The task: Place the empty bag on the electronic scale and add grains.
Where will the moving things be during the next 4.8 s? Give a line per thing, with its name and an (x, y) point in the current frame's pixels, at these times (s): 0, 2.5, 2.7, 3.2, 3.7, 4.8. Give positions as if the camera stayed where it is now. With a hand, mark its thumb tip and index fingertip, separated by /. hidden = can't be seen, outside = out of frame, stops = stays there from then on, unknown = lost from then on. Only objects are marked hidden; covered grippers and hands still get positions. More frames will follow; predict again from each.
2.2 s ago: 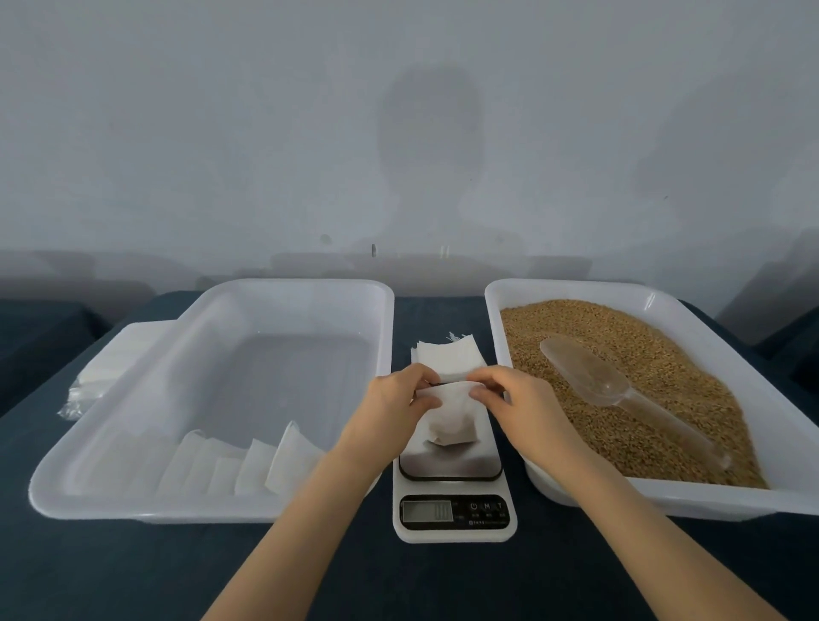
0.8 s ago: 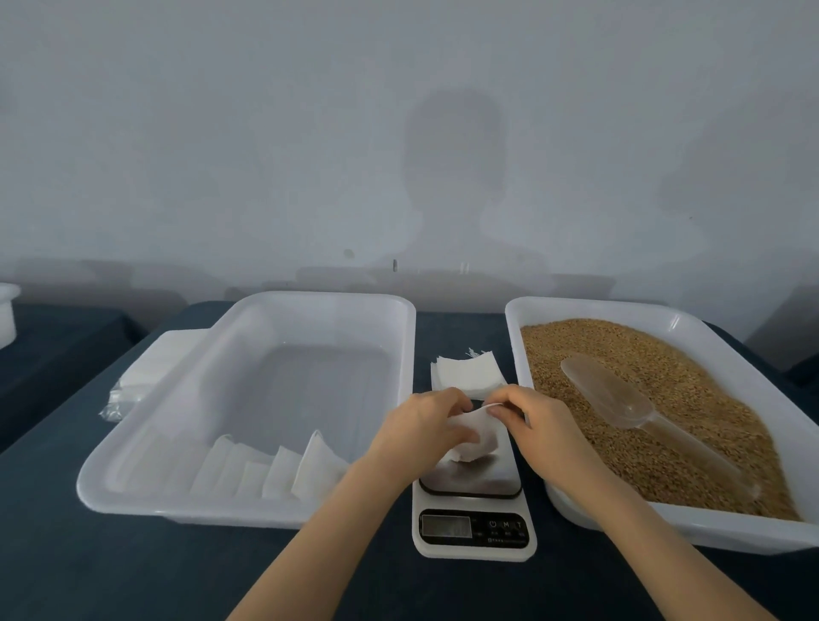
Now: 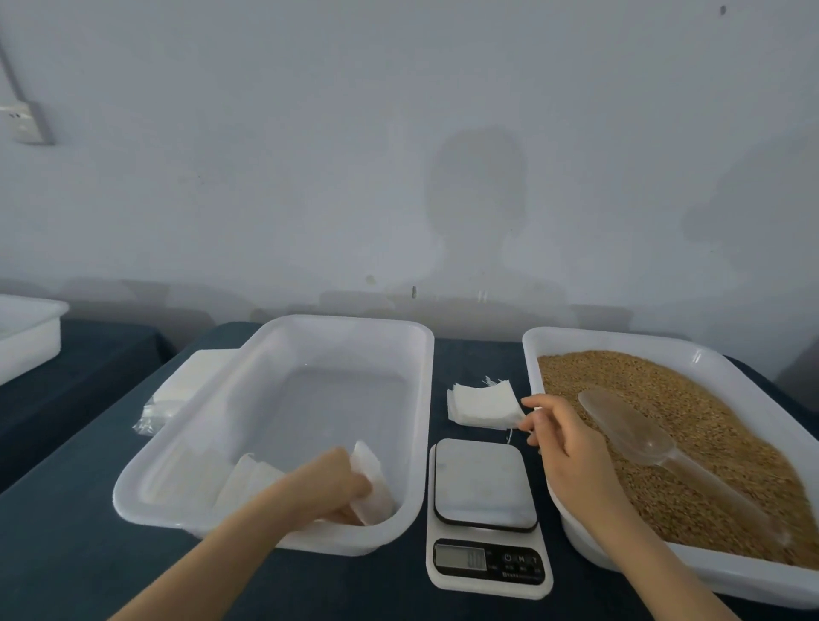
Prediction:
small white drawstring bag: (371, 484) (361, 477) (355, 491) stops
small white drawstring bag: hidden (495, 363) (484, 380) (515, 434) (505, 428) (527, 475)
left hand: (362, 485)/(360, 483) (336, 482)/(341, 445) (468, 429)/(470, 416) (514, 455)/(512, 459) (493, 426)/(489, 444) (556, 519)/(550, 426)
right hand: (535, 416)/(520, 404) (517, 351)/(515, 353) (506, 380)/(510, 386) (508, 440)/(510, 449) (507, 434)/(525, 446) (517, 476)/(508, 476)

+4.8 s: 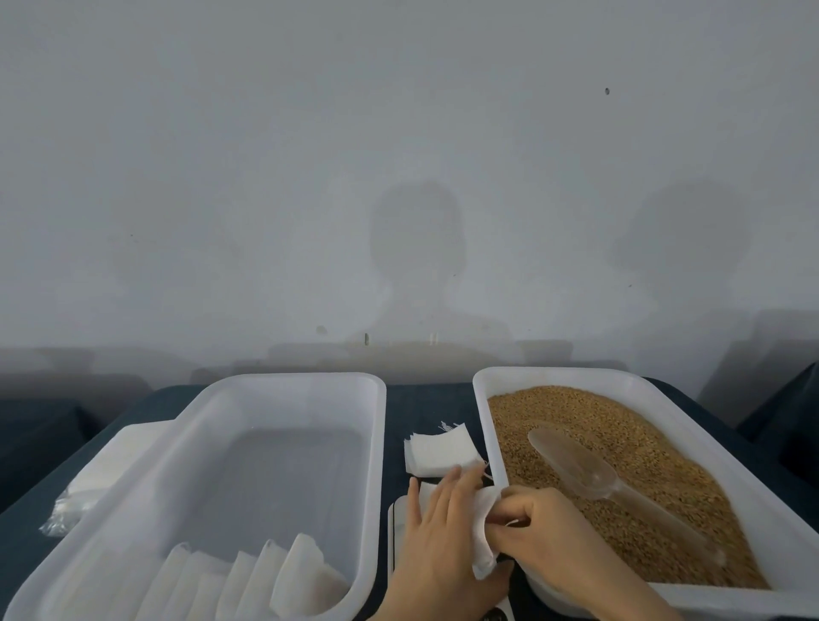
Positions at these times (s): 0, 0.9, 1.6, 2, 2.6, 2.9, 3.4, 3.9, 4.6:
small white drawstring bag: (482, 531) (487, 539) (442, 512) (437, 507) (446, 505) (451, 507) (455, 508) (450, 501) (451, 497)
clear plastic scoop: (608, 484) (608, 484) (606, 481) (668, 476) (613, 478) (631, 486) (601, 481) (536, 458) (527, 449)
left hand: (516, 573)/(500, 476) (513, 556)/(499, 503) (469, 518)/(440, 467) (460, 525)/(444, 465) (468, 528)/(454, 465) (477, 521)/(458, 465) (476, 522)/(463, 469) (478, 507)/(462, 469) (485, 497)/(464, 467)
right hand: (472, 535)/(463, 536) (486, 536)/(507, 558) (609, 489)/(623, 488) (655, 477)/(647, 448) (614, 485)/(608, 470) (638, 499)/(625, 482) (610, 493)/(589, 469) (533, 456)/(520, 427) (519, 441)/(511, 422)

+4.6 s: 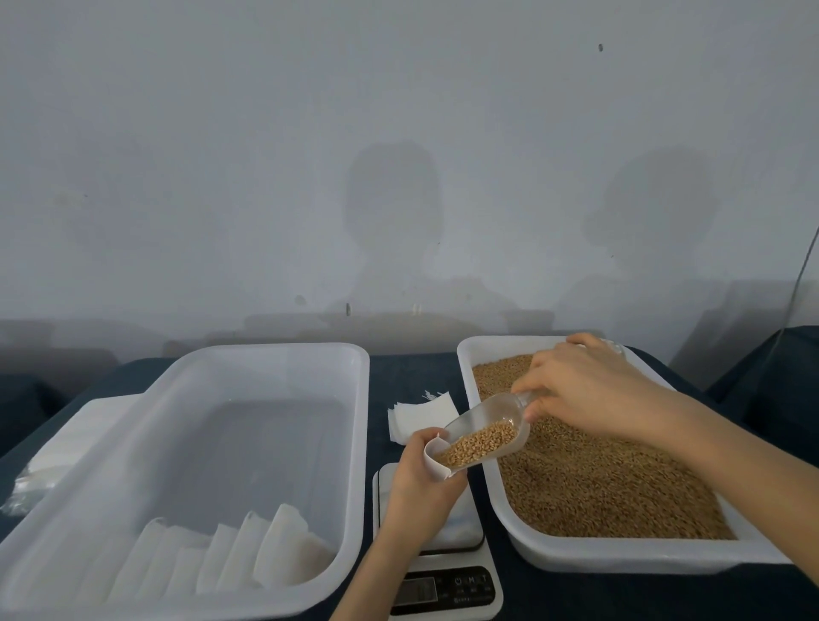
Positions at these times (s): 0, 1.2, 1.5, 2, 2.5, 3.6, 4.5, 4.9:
clear plastic scoop: (514, 415) (510, 407) (511, 406) (572, 389) (604, 451) (614, 433) (515, 405) (512, 404)
right hand: (507, 407)/(498, 388) (504, 397)/(493, 375) (508, 395)/(499, 377) (577, 392)/(571, 369) (595, 452)/(587, 426) (618, 438)/(607, 416) (511, 393)/(501, 373) (505, 391)/(500, 378)

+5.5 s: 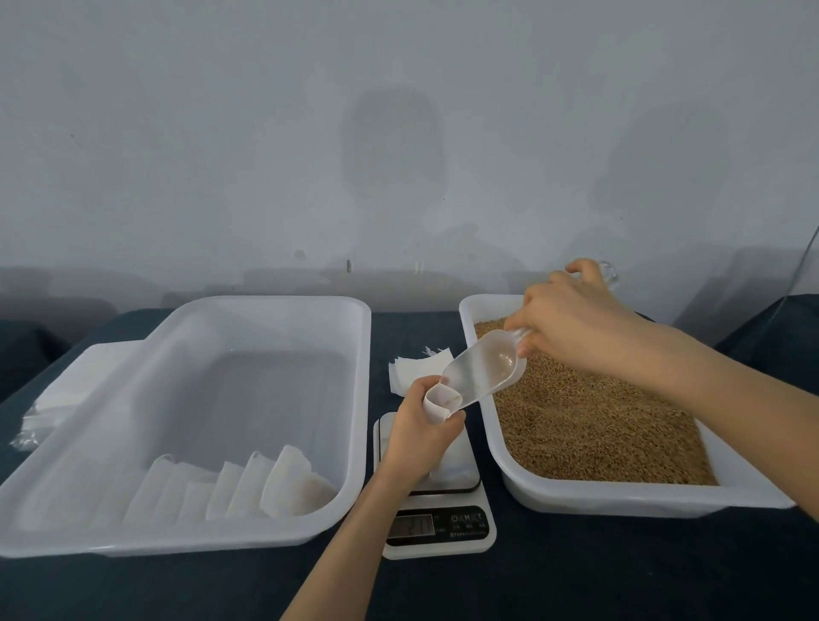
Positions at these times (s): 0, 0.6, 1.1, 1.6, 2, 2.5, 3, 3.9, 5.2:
small white drawstring bag: (442, 407) (437, 405) (437, 408) (425, 410) (421, 437) (429, 417) (429, 426) (432, 425) (444, 410)
clear plastic scoop: (511, 348) (495, 335) (570, 362) (576, 389) (579, 397) stops
left hand: (464, 411)/(444, 376) (460, 409)/(441, 374) (459, 412)/(440, 373) (435, 413)/(419, 397) (413, 410)/(429, 413) (415, 396)/(416, 393) (405, 404)/(406, 396) (399, 401)/(403, 391) (422, 396)/(410, 364)
right hand: (507, 340)/(497, 326) (508, 330)/(500, 313) (568, 370)/(578, 373) (571, 390)/(585, 401) (519, 392)/(516, 356) (443, 393)/(443, 394) (451, 402)/(445, 388) (457, 397)/(448, 389) (456, 387)/(447, 388)

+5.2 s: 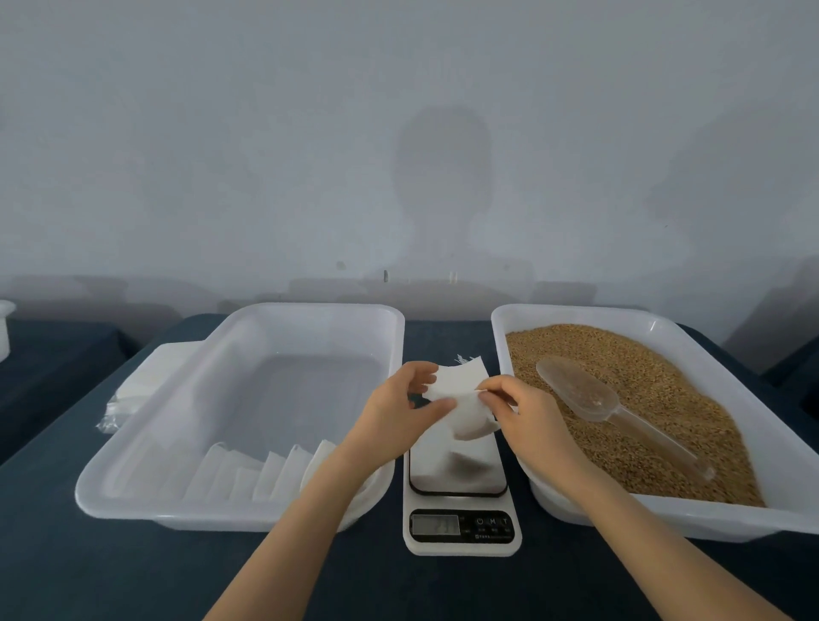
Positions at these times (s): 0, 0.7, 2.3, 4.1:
small white drawstring bag: (471, 415) (334, 421) (319, 470) (337, 439)
left hand: (450, 400)/(439, 370) (334, 424)/(331, 433) (331, 418)/(313, 401) (446, 336)/(443, 347)
right hand: (483, 393)/(474, 393) (513, 375)/(499, 368) (540, 421)/(524, 413) (517, 422)/(518, 430)

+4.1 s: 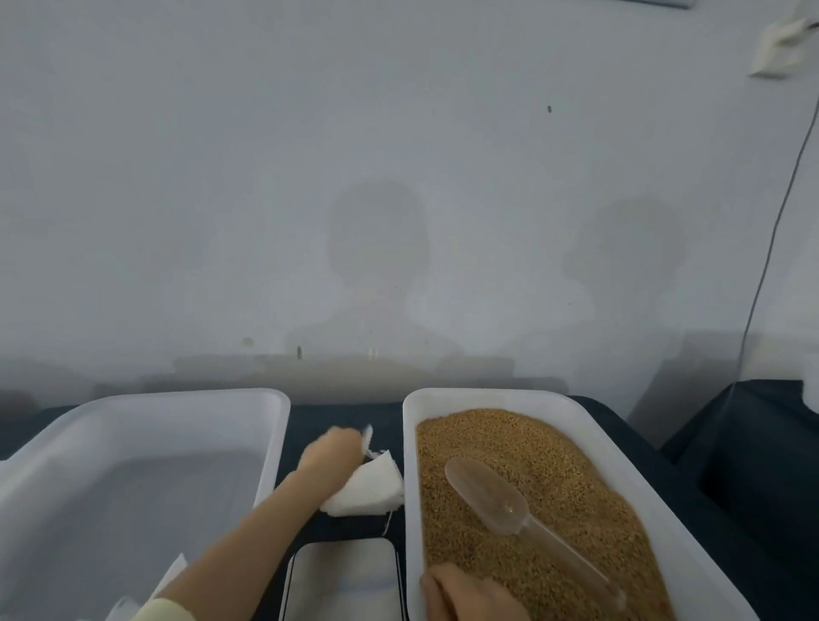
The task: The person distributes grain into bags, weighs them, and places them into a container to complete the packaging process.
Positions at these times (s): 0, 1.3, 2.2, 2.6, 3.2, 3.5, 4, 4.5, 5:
small white drawstring bag: (366, 442) outside outside outside outside outside outside (339, 569) (345, 559)
clear plastic scoop: (520, 520) (520, 520) (520, 520) (520, 520) (520, 520) (520, 520) (520, 520) (521, 520) (562, 545)
left hand: (346, 436)/(345, 446) (317, 620)/outside (334, 609)/(335, 615) outside outside outside outside/(365, 583) (374, 580)/(351, 528) (365, 586)/(353, 525)
right hand: (403, 569)/(410, 571) (358, 620)/(348, 617) outside (367, 605)/(365, 612) outside outside outside (511, 536)/(526, 523) (561, 548)/(562, 542)

